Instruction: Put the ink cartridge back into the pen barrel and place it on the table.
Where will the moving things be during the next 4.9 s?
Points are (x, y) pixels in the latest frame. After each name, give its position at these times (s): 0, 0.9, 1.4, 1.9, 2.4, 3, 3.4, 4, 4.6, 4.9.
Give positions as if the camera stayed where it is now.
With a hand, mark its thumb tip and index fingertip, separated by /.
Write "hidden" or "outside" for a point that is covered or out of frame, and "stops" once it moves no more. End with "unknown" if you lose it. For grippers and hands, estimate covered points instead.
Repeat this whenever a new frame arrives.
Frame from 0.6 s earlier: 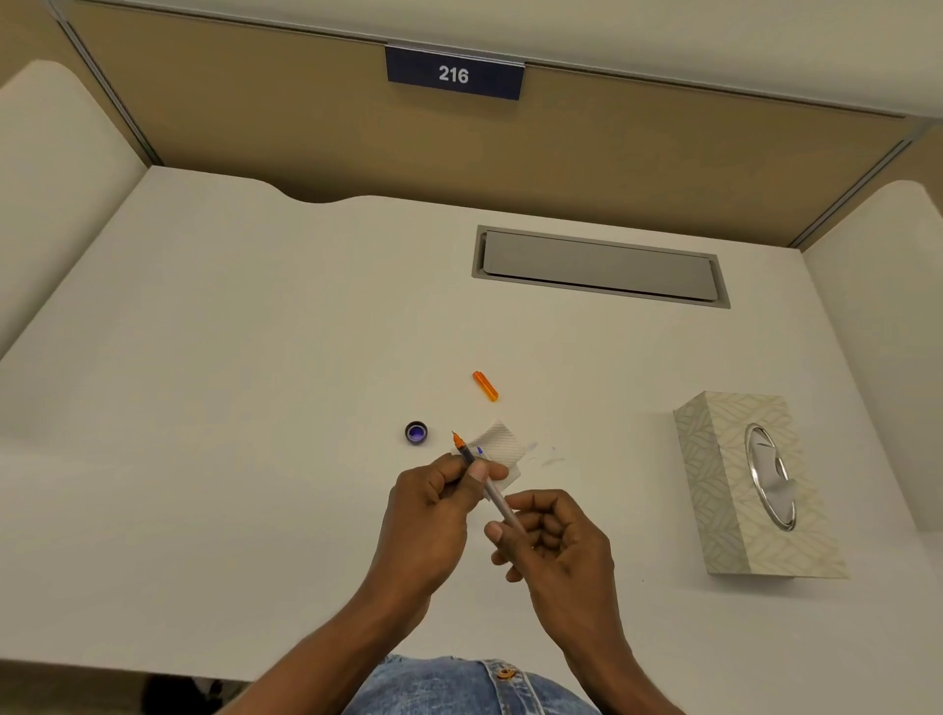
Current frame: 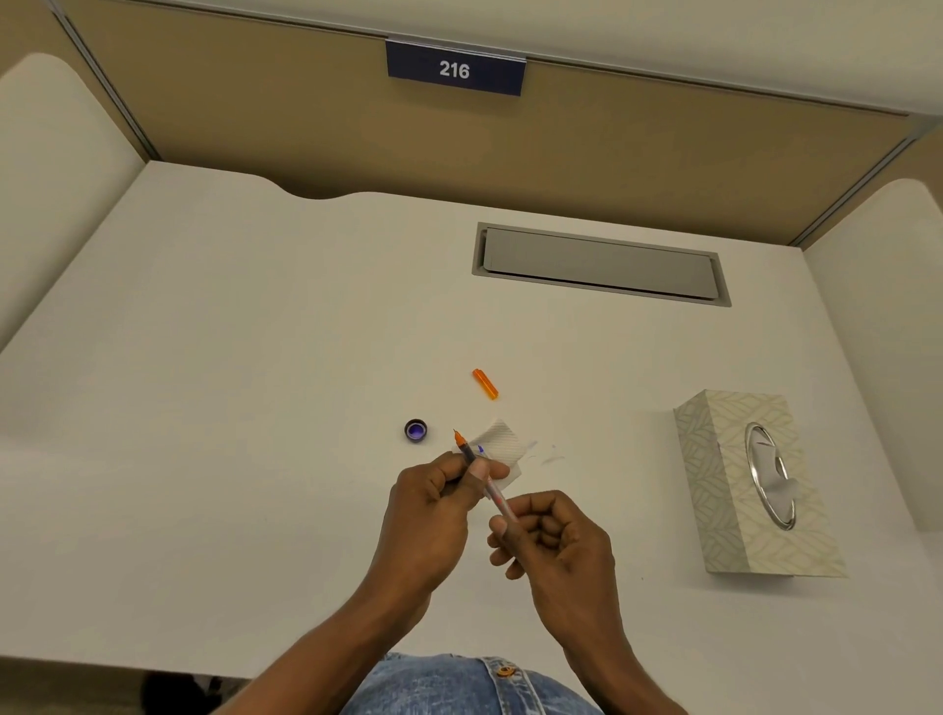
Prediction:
clear fountain pen with orange tip: (489, 484) (487, 481) (486, 480) (485, 482) (485, 484) (485, 485) (490, 485) (489, 480) (504, 486) (533, 503)
used white tissue: (498, 450) (501, 449) (500, 448) (500, 449) (501, 452) (503, 453) (508, 456) (504, 453) (514, 471) (505, 503)
left hand: (480, 455)/(506, 458) (466, 444)/(506, 466) (465, 445)/(505, 467) (468, 447)/(506, 471) (466, 449)/(503, 473) (470, 452)/(505, 477) (475, 453)/(510, 480) (482, 452)/(506, 470) (514, 475)/(525, 492) (501, 480)/(518, 510)
right hand: (499, 515)/(506, 513) (518, 510)/(498, 507) (508, 514)/(499, 510) (506, 516)/(497, 512) (494, 522)/(497, 512) (495, 523)/(495, 515) (501, 518)/(502, 525) (499, 514)/(507, 505) (504, 511)/(518, 504) (528, 516)/(541, 516)

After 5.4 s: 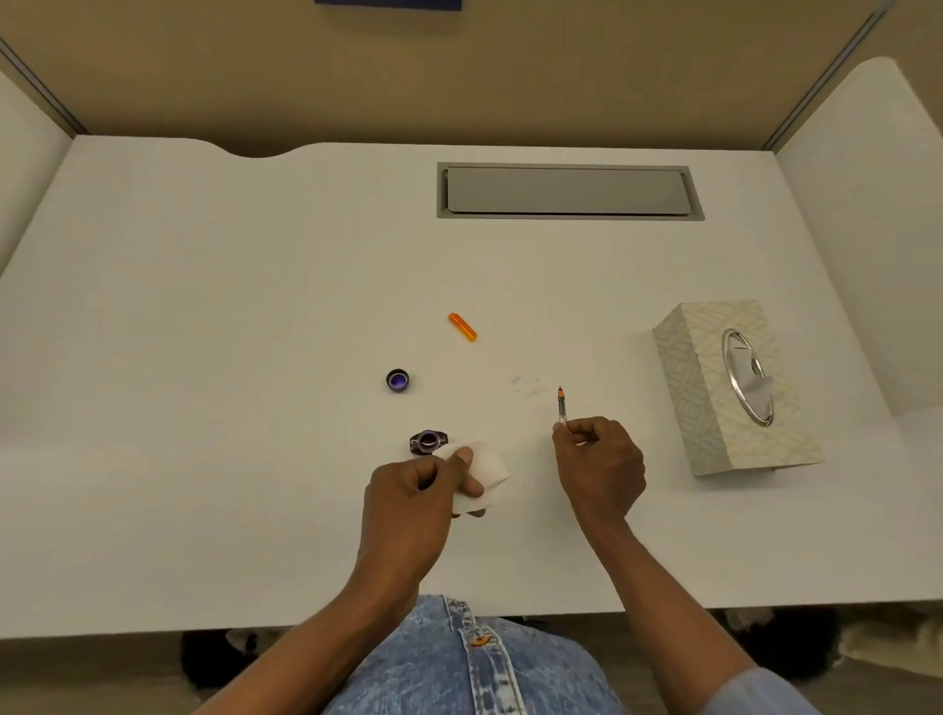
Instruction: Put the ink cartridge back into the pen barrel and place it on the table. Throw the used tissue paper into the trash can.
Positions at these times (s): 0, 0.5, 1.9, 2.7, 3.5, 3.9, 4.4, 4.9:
clear fountain pen with orange tip: (564, 420) (553, 423) (551, 436) (553, 425) (553, 425) (553, 425) hidden hidden
used white tissue: (476, 473) (459, 486) (458, 493) (494, 499) (301, 665) outside outside outside
left hand: (462, 449)/(478, 490) (444, 465)/(462, 507) (440, 471)/(457, 518) (479, 496)/(465, 516) (297, 670)/(291, 649) outside outside outside
right hand: (565, 425)/(569, 432) (552, 433)/(556, 438) (560, 445)/(568, 437) (501, 489)/(505, 457) (305, 651)/(284, 625) outside outside outside

